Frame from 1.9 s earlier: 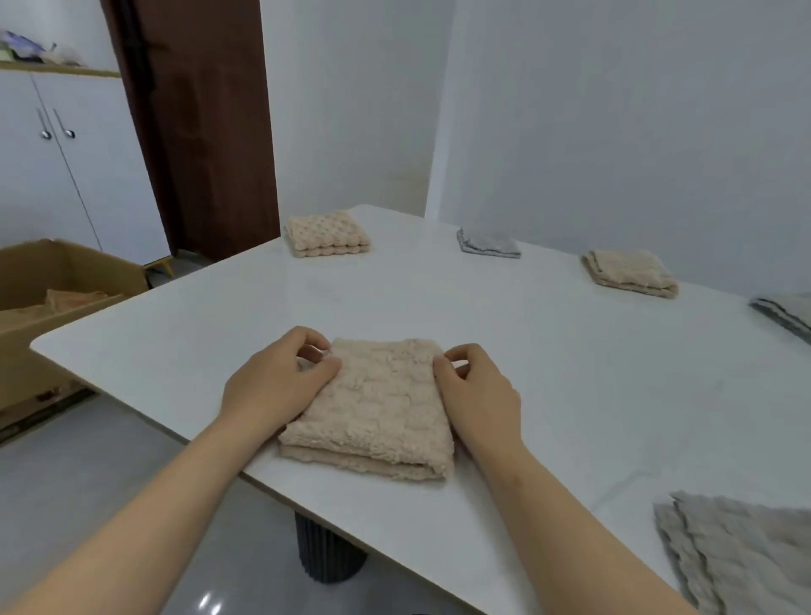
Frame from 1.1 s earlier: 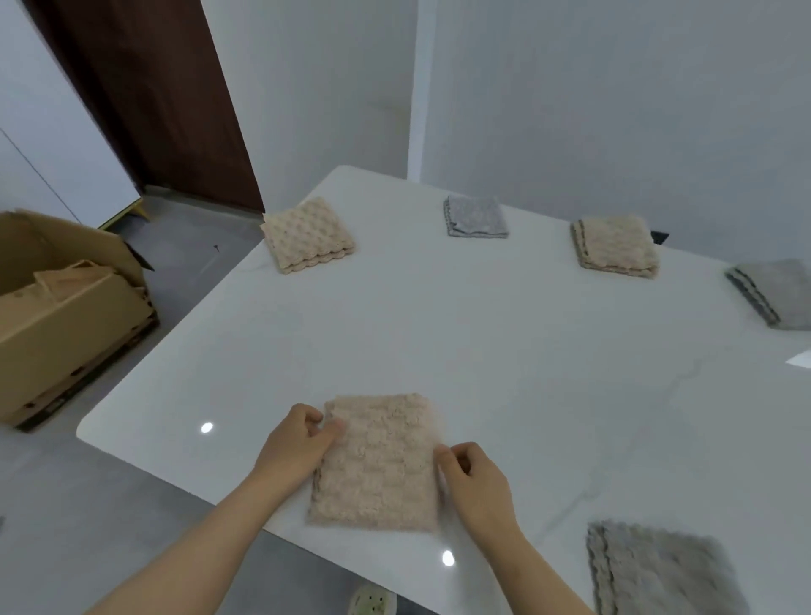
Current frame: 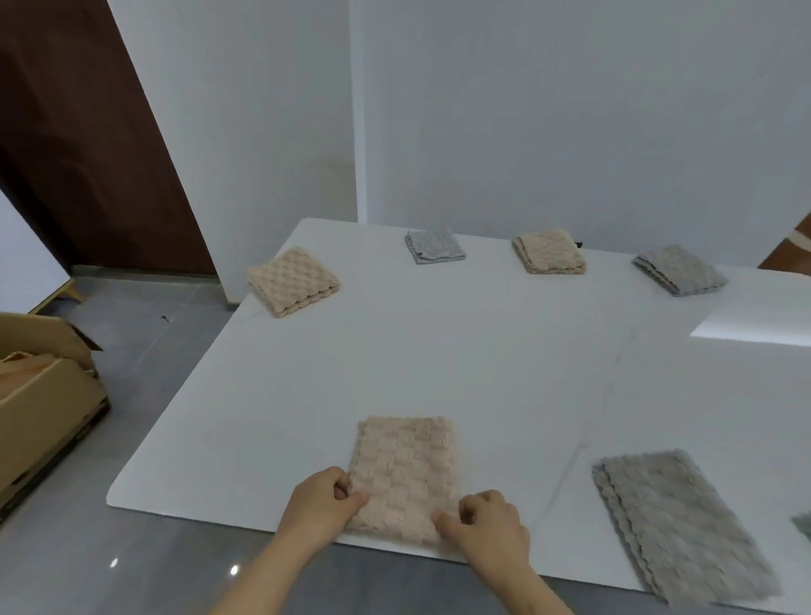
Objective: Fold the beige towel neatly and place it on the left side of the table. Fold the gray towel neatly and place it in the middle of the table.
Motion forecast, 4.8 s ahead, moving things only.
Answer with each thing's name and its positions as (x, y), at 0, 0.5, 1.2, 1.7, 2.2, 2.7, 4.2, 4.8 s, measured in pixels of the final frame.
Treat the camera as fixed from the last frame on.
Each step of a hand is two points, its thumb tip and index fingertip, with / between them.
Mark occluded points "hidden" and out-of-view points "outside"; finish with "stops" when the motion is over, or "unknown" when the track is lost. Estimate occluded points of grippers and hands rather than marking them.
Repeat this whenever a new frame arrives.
beige textured towel: (404, 479) (395, 463) (374, 462) (379, 453) stops
gray textured towel: (682, 525) (682, 525) (682, 525) (682, 525) (686, 529) (620, 482) (636, 497) (632, 497)
left hand: (367, 488)/(353, 497) (353, 468)/(343, 478) (445, 461)/(440, 420) (516, 446)/(521, 436) (595, 480)/(606, 493) (573, 456)/(559, 445) (610, 494)/(594, 452) (609, 522)/(589, 451)
right hand: (434, 505)/(457, 528) (420, 492)/(436, 506) (512, 497)/(514, 501) (609, 463)/(602, 468) (712, 511)/(710, 477) (656, 475)/(649, 444) (649, 486)/(637, 443) (638, 504)/(641, 444)

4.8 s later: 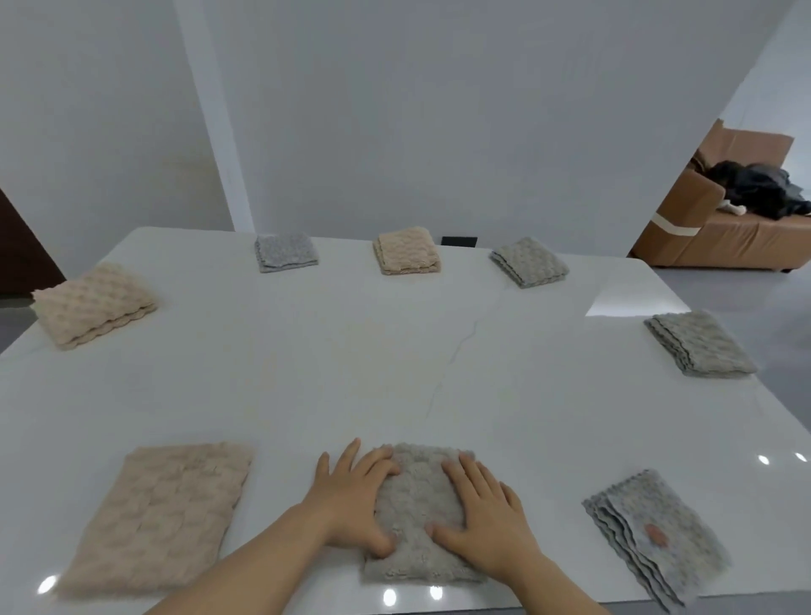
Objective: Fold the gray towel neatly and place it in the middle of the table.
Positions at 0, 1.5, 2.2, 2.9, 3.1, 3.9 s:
patterned gray towel with orange patch: (655, 535) (664, 540) (623, 507) (623, 501) (622, 497) (626, 494)
left hand: (396, 541)/(398, 463) (625, 512)/(609, 514) (580, 494)/(583, 502) (582, 484)/(586, 493) (574, 480)/(585, 490) (609, 437)/(605, 430)
right hand: (427, 516)/(445, 449) (677, 507)/(706, 509) (644, 477)/(656, 489) (653, 484)/(671, 494) (652, 475)/(671, 488) (672, 464)/(668, 458)

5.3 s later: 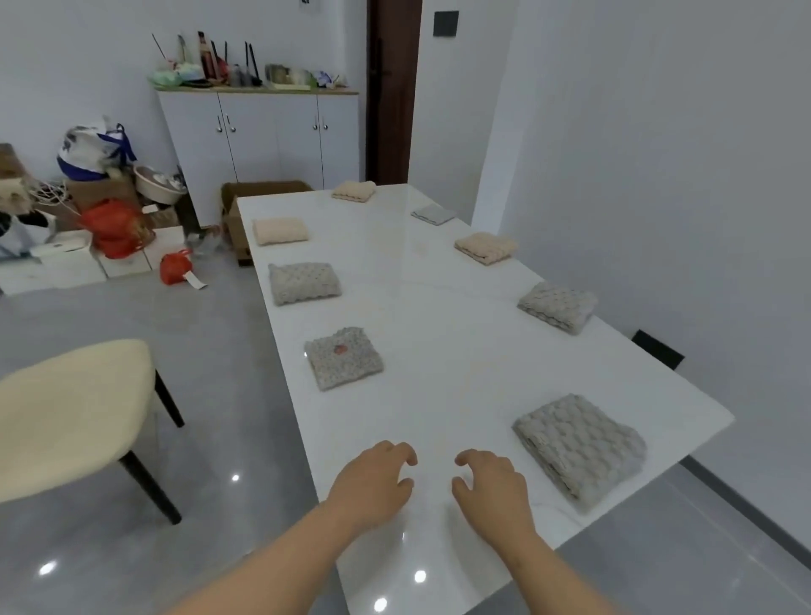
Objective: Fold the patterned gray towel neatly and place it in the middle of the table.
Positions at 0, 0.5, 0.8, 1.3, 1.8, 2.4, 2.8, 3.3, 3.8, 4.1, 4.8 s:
gray textured towel: (579, 448) (570, 448) (561, 456) (545, 422) (542, 419) (544, 417) (526, 395) (493, 377) (489, 383) (490, 381) (490, 389)
left hand: (416, 465)/(421, 447) (551, 429)/(512, 405) (545, 433)/(533, 426) (524, 427)/(524, 435) (521, 423)/(511, 436) (517, 437)/(534, 437) (506, 421)/(513, 405) (490, 398)/(477, 365) (482, 395)/(466, 370) (503, 389)/(474, 354) (499, 401)/(468, 358)
right hand: (461, 464)/(456, 444) (592, 436)/(590, 406) (583, 440)/(569, 411) (574, 433)/(572, 428) (584, 434)/(568, 410) (594, 444)/(596, 438) (569, 419)/(565, 409) (526, 382)/(506, 365) (521, 385)/(508, 365) (506, 366)/(489, 347) (501, 380)/(492, 355)

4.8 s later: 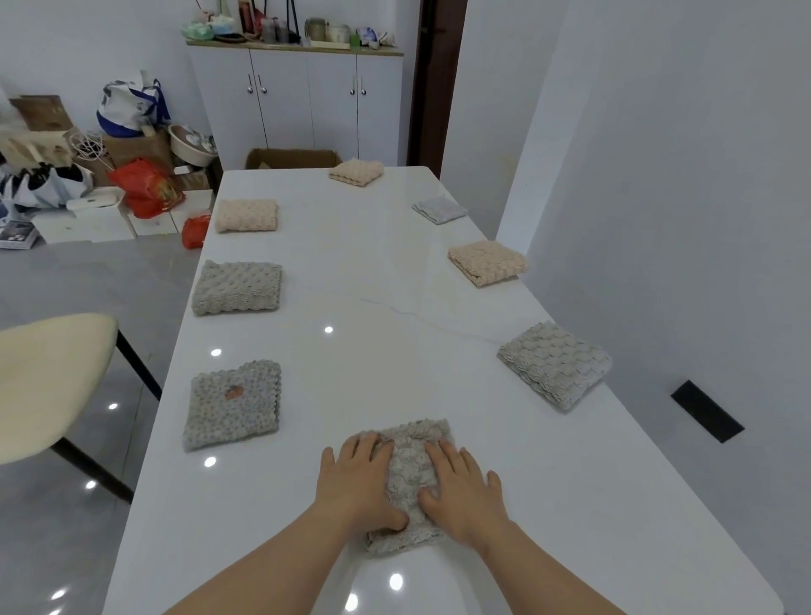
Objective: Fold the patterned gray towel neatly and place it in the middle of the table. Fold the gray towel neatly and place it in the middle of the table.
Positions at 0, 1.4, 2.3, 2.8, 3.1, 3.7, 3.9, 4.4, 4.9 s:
gray textured towel: (408, 484) hidden (356, 531) stops
gray textured towel: (555, 364) (555, 364) (555, 364) (555, 359) (554, 354) (497, 316) (497, 317) (507, 316) (507, 316)
left hand: (407, 513)/(391, 433) outside/(792, 394) (584, 333)/(577, 324) (537, 346)/(511, 324) (534, 348)/(506, 338) (495, 331)/(484, 334) (497, 333)/(490, 342) (493, 337)/(494, 341) (488, 338)/(470, 335)
right hand: (420, 481)/(425, 434) outside (620, 315)/(595, 310) (574, 307)/(552, 309) (544, 309)/(523, 311) (506, 303)/(490, 296) (510, 305)/(493, 299) (509, 307)/(511, 304) (505, 302)/(499, 302)

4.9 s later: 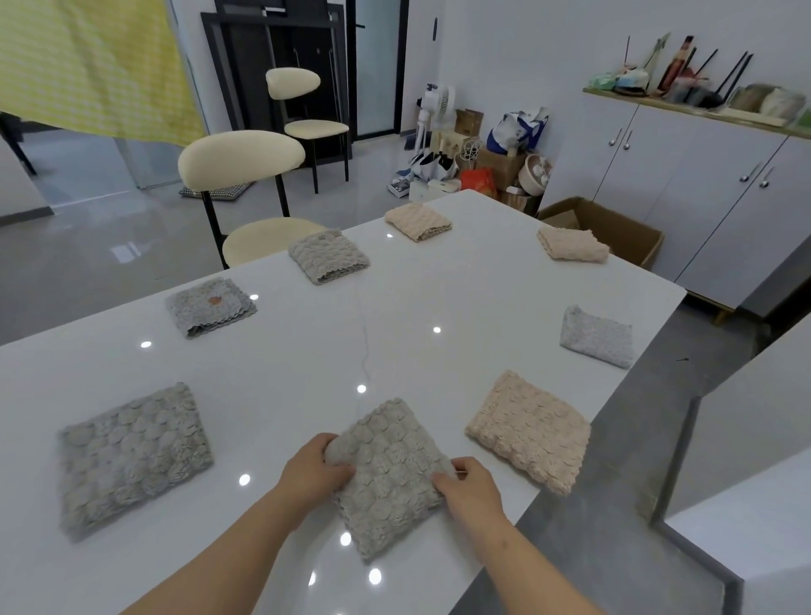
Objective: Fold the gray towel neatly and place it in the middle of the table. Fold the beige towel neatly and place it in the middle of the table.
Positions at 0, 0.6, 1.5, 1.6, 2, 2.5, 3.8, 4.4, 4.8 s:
gray textured towel: (389, 476) (356, 491) (337, 474) stops
beige textured towel: (530, 430) (530, 430) (530, 430) (530, 430) (525, 427) (520, 435) (462, 405) (452, 414) (447, 415)
left hand: (350, 467)/(348, 444) (315, 467)/(300, 469) (316, 438)/(316, 414) (342, 425)/(348, 407) (471, 420)/(468, 407) (516, 405)/(502, 410) (444, 380)/(434, 356) (419, 380)/(422, 380) (411, 390)/(414, 389)
right hand: (431, 470)/(437, 464) (408, 475)/(405, 472) (416, 467)/(417, 466) (431, 457)/(429, 456) (557, 431)/(547, 416) (553, 411)/(555, 388) (505, 380)/(513, 381) (495, 391)/(495, 385) (494, 385)/(494, 382)

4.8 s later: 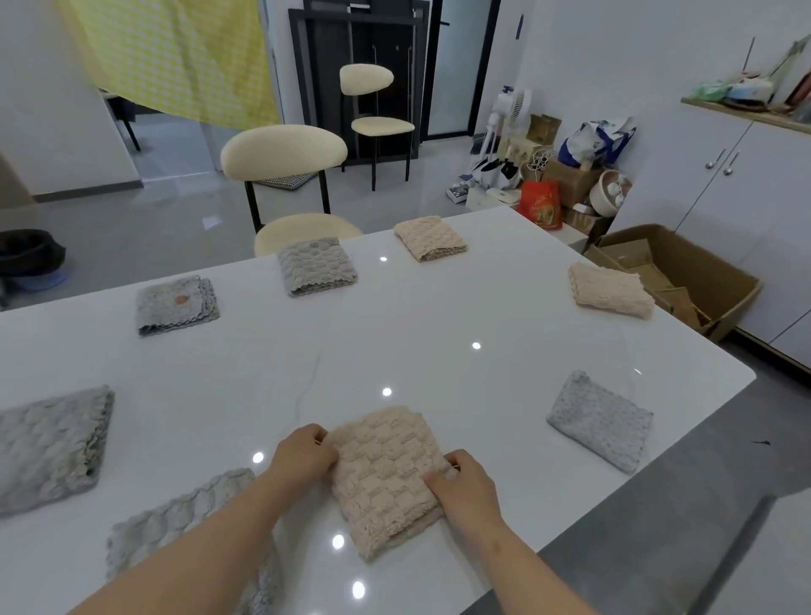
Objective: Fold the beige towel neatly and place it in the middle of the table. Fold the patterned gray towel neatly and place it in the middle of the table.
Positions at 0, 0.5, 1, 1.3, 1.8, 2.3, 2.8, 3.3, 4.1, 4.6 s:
beige textured towel: (389, 477) (397, 461) (409, 467) (373, 432) stops
small patterned gray towel: (601, 421) (601, 421) (601, 421) (601, 421) (601, 421) (598, 411) (589, 393) (564, 365) (543, 373) (547, 391)
left hand: (331, 447)/(334, 447) (343, 425)/(349, 421) (403, 402)/(411, 387) (471, 423)/(475, 410) (547, 419)/(547, 409) (584, 376)/(567, 367) (564, 366)/(557, 362) (524, 349)/(518, 351) (520, 389)/(520, 375) (526, 411)/(521, 396)
right hand: (428, 465)/(429, 462) (443, 448)/(446, 432) (494, 449)/(493, 434) (545, 460)/(540, 447) (623, 461)/(615, 444) (626, 402)/(622, 389) (608, 377)/(600, 362) (596, 375)/(605, 380) (577, 380)/(574, 367) (579, 399)/(581, 389)

